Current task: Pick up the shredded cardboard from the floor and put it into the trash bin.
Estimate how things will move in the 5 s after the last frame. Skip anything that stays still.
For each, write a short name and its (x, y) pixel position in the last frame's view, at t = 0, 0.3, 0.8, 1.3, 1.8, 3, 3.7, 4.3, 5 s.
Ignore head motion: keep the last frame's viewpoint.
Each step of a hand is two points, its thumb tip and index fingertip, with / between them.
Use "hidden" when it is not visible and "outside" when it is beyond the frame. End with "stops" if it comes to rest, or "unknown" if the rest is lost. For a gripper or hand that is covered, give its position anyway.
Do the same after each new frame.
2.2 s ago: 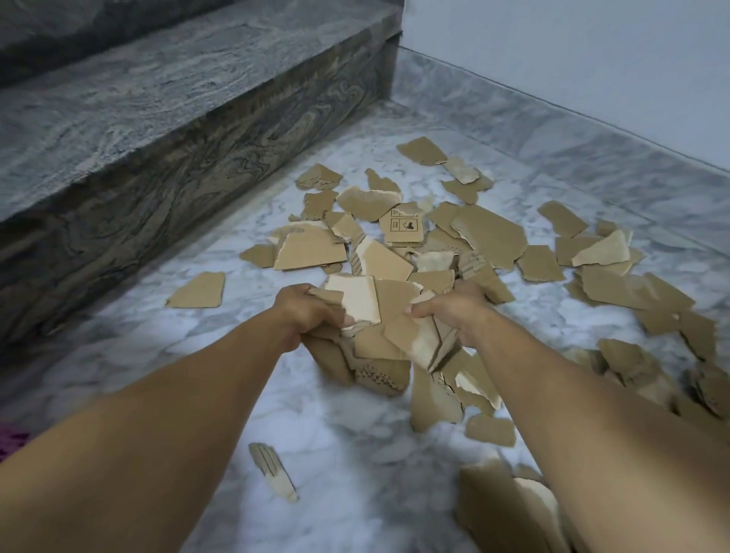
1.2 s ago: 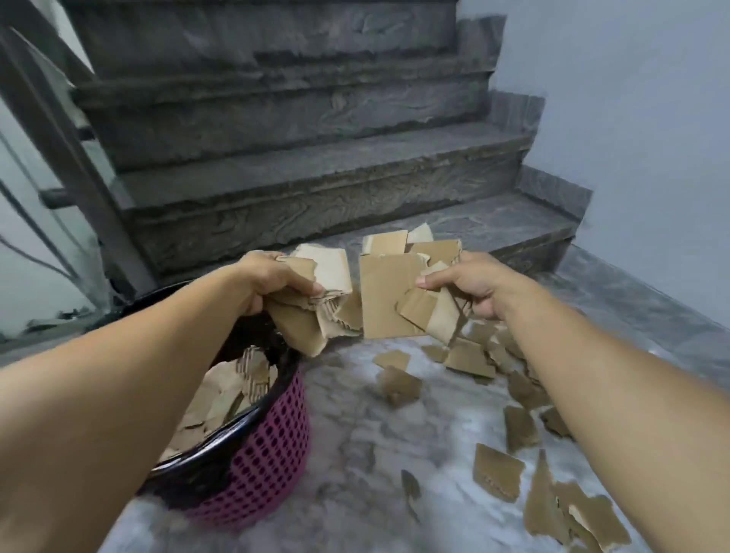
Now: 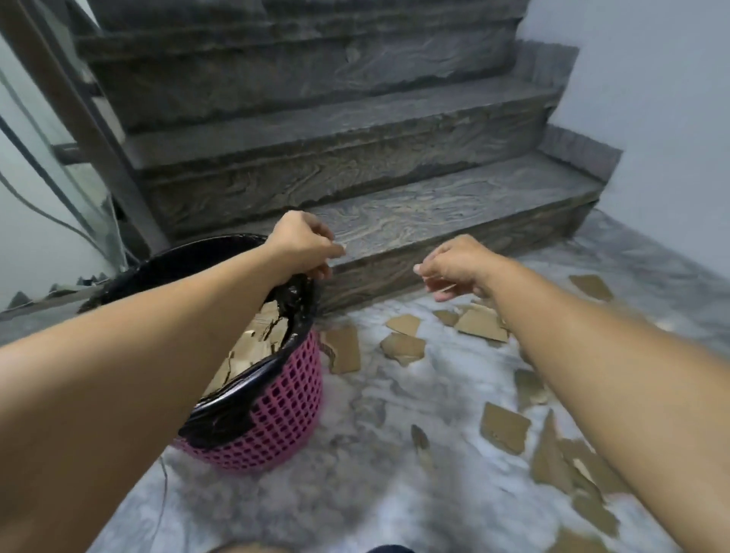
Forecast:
small stack of flat cardboard pieces: (341, 348) (341, 348) (341, 348) (365, 344) (390, 366) (450, 366) (415, 336) (408, 334) (406, 349)
handful of jagged cardboard scraps: (570, 462) (570, 462) (570, 462) (535, 439) (509, 426) (505, 372) (474, 381) (431, 398) (402, 430)
left hand: (346, 250)/(335, 245) (421, 316)/(402, 313) (402, 341)/(354, 338) (385, 363)/(364, 348) (397, 391)/(376, 347) (453, 367)/(440, 342) (420, 340)/(405, 320) (415, 335)/(400, 315) (405, 354)/(397, 340)
right hand: (415, 271)/(422, 272) (505, 336)/(510, 338) (521, 429)/(596, 444) (509, 438)/(558, 424) (499, 442)/(523, 427) (498, 394)/(504, 354) (471, 401)/(476, 372) (441, 411)/(445, 387) (409, 429)/(415, 408)

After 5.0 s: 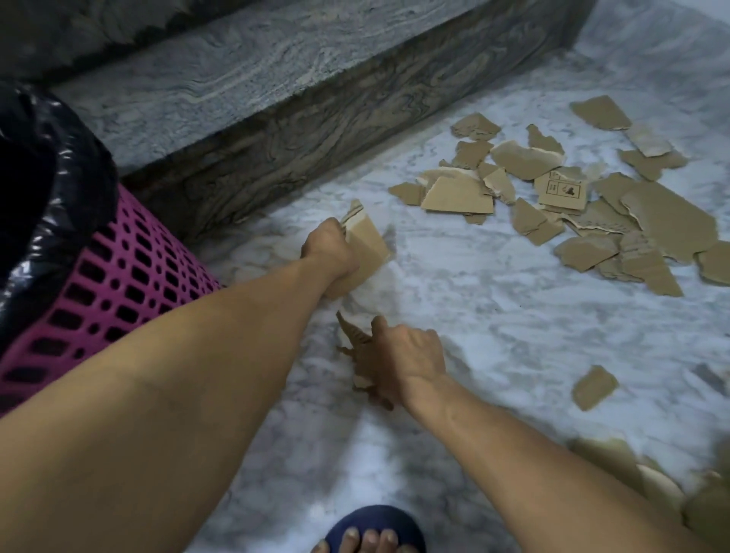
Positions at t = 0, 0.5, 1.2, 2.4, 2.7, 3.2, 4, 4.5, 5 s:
pink trash bin with black liner: (80, 251) (80, 251) (80, 251) (40, 356) (55, 337) (85, 315) (79, 309) (48, 333) (137, 280)
small stack of flat cardboard pieces: (359, 249) (318, 251) (308, 250) outside stops
handful of jagged cardboard scraps: (365, 359) (369, 361) (370, 351) (22, 238) (51, 278) stops
narrow cardboard strip: (390, 380) (390, 380) (390, 380) (390, 380) (390, 380) (390, 380) (329, 320) (6, 232) hidden
left hand: (356, 257)/(342, 241) (321, 266)/(295, 246) (309, 266)/(271, 241) outside outside outside outside outside outside
right hand: (373, 360)/(378, 329) (386, 372)/(377, 362) (372, 393)/(379, 367) outside (24, 192)/(31, 99) (117, 145)/(162, 216) (295, 289)/(296, 289) outside (191, 127)/(223, 124)

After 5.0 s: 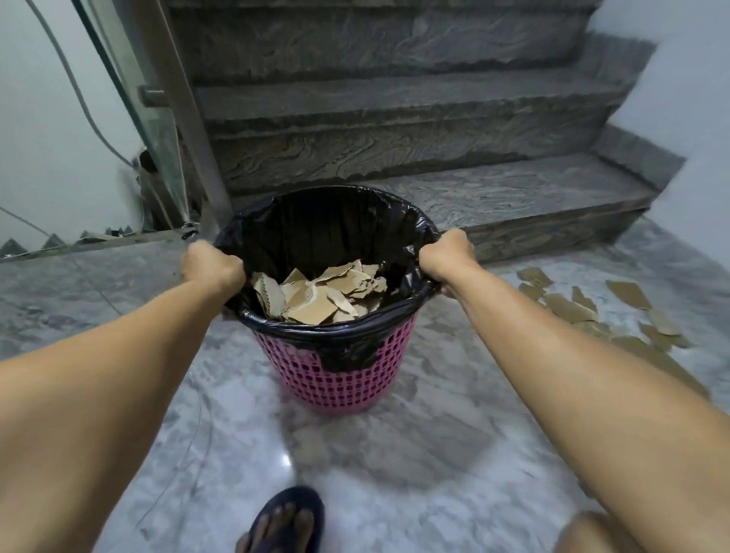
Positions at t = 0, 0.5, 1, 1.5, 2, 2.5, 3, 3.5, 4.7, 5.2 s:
pink trash bin with black liner: (333, 306) (427, 286) (451, 301) stops
large bunch of torn cardboard: hidden hidden outside outside outside outside outside (728, 520) (440, 252) (454, 272)
left hand: (223, 266)/(220, 268) (395, 249)/(349, 227) (523, 242)/(493, 239) (652, 444)/(633, 405) outside/(617, 503) outside outside (660, 472)/(651, 448) (407, 228)/(405, 216) (465, 252)/(451, 236)
right hand: (426, 254)/(431, 253) (541, 263)/(541, 263) (591, 265)/(587, 283) (723, 473)/outside outside outside outside outside (484, 228)/(494, 231) (552, 246)/(551, 245)

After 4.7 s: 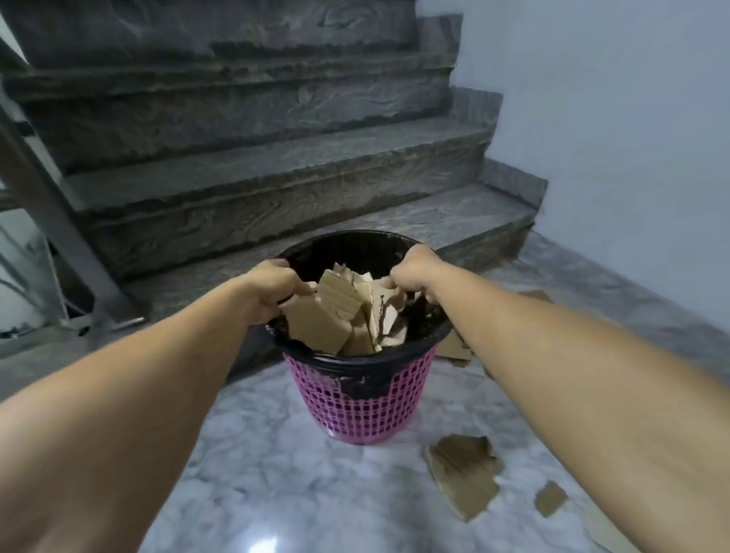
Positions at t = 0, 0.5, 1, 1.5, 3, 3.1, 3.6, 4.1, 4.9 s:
large bunch of torn cardboard: (348, 310) (366, 327) (366, 327) hidden hidden hidden hidden hidden hidden
handful of broad cardboard pieces: outside outside outside outside outside outside (479, 466) (472, 477) (496, 507)
handful of brown and white cardboard scraps: outside outside outside outside outside outside outside (611, 514) (555, 521)
left hand: (310, 294)/(307, 281) (368, 309)/(354, 294) (565, 496)/(549, 469) outside outside/(582, 551) outside/(549, 506) (495, 469)/(458, 428) (489, 482)/(446, 431) (509, 507)/(479, 469)
right hand: (384, 279)/(394, 281) (446, 288)/(445, 287) (627, 495)/(634, 495) outside outside outside (667, 548)/outside (614, 506)/(679, 532) (529, 506)/(571, 504)

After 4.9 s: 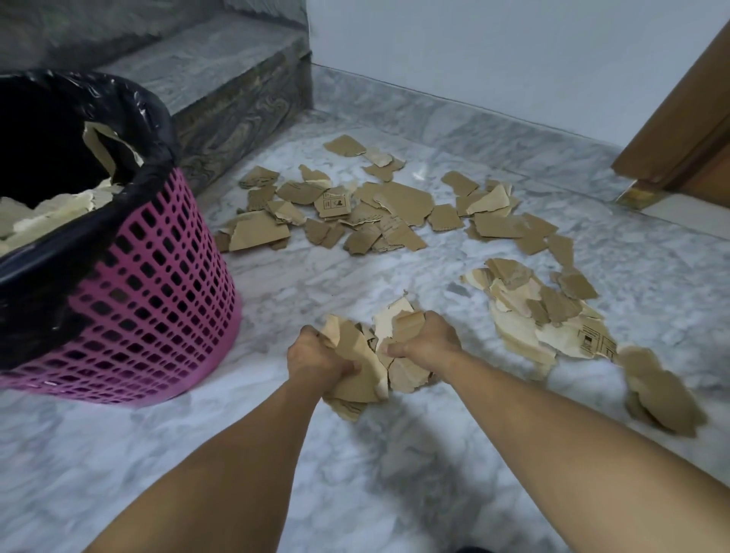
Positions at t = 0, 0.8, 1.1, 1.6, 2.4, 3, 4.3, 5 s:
pink trash bin with black liner: (103, 251) (103, 251) (103, 251) (103, 251) (293, 239) (318, 242) stops
handful of broad cardboard pieces: (351, 365) (176, 83) outside outside outside hidden hidden hidden
handful of brown and white cardboard scraps: (403, 345) outside outside outside outside hidden hidden hidden
left hand: (361, 359)/(323, 341) (205, 78)/(126, 46) outside outside (159, 194)/(9, 160) (384, 177)/(321, 136) (536, 295)/(481, 269) (519, 295)/(490, 270)
right hand: (376, 347)/(413, 323) (276, 29)/outside outside (84, 152)/(97, 144) (389, 172)/(395, 160) (605, 208)/(590, 214) (607, 367)/(651, 388) (653, 318)/(679, 319)

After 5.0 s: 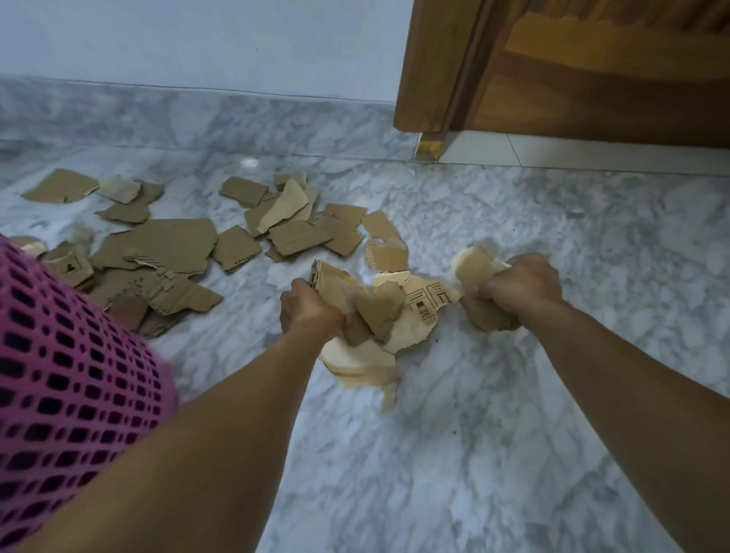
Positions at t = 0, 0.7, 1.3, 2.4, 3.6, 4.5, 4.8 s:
pink trash bin with black liner: (63, 382) (63, 382) (63, 382) (63, 382) (63, 382) outside hidden
bunch of cardboard scraps with printed piece: (371, 319) (366, 325) (346, 305) (319, 314) hidden hidden hidden
left hand: (347, 314)/(309, 294) (348, 323)/(302, 301) (322, 312)/(275, 291) (285, 321)/(252, 298) unknown
right hand: (473, 291)/(495, 281) (383, 318)/(427, 283) (374, 277)/(406, 264) (356, 295)/(370, 267) unknown

